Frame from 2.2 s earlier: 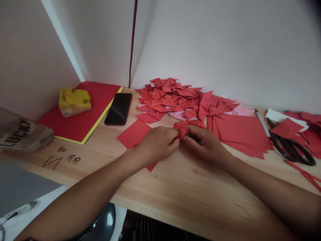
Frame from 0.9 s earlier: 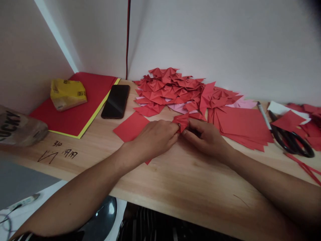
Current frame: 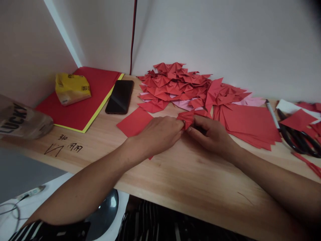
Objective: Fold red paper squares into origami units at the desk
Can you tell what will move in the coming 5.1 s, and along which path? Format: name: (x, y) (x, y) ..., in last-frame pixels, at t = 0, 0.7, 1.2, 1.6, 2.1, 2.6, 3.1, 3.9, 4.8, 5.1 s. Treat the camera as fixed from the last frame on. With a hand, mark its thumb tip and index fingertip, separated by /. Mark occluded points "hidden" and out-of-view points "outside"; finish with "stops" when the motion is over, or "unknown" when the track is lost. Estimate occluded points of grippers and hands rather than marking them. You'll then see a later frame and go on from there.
right hand: (187, 129)/(186, 132) (188, 129)/(187, 132) (189, 127)/(190, 132) (189, 127)/(190, 133) (189, 126)/(192, 132) (189, 126)/(193, 132) (189, 125)/(195, 132) (188, 127)/(193, 133) (188, 129)/(192, 134) (187, 128)/(189, 134)

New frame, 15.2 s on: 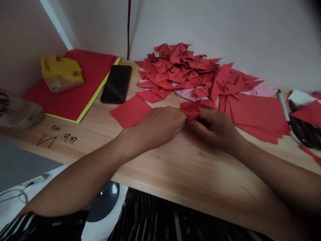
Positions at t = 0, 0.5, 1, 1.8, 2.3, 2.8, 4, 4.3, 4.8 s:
right hand: (190, 122)/(192, 128) (190, 121)/(192, 128) (191, 121)/(192, 128) (190, 123)/(192, 128) (191, 122)/(192, 127) (193, 122)/(193, 128) (195, 121)/(200, 130) stops

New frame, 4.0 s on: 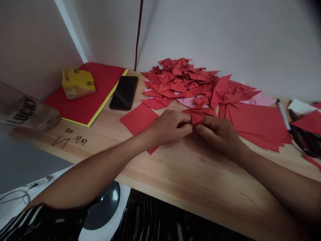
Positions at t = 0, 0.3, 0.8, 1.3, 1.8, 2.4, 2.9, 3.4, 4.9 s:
left hand: (189, 127)/(180, 131) (189, 125)/(181, 129) (188, 125)/(180, 130) (186, 120)/(182, 128) (186, 121)/(181, 130) (184, 117)/(185, 126) (185, 117)/(183, 125) (185, 114)/(183, 120) (182, 118)/(187, 121)
right hand: (196, 127)/(201, 136) (196, 126)/(200, 136) (196, 126)/(200, 137) (196, 122)/(198, 135) (196, 121)/(198, 134) (202, 112)/(198, 129) (199, 115)/(202, 130) (194, 123)/(197, 131) (192, 127)/(194, 135)

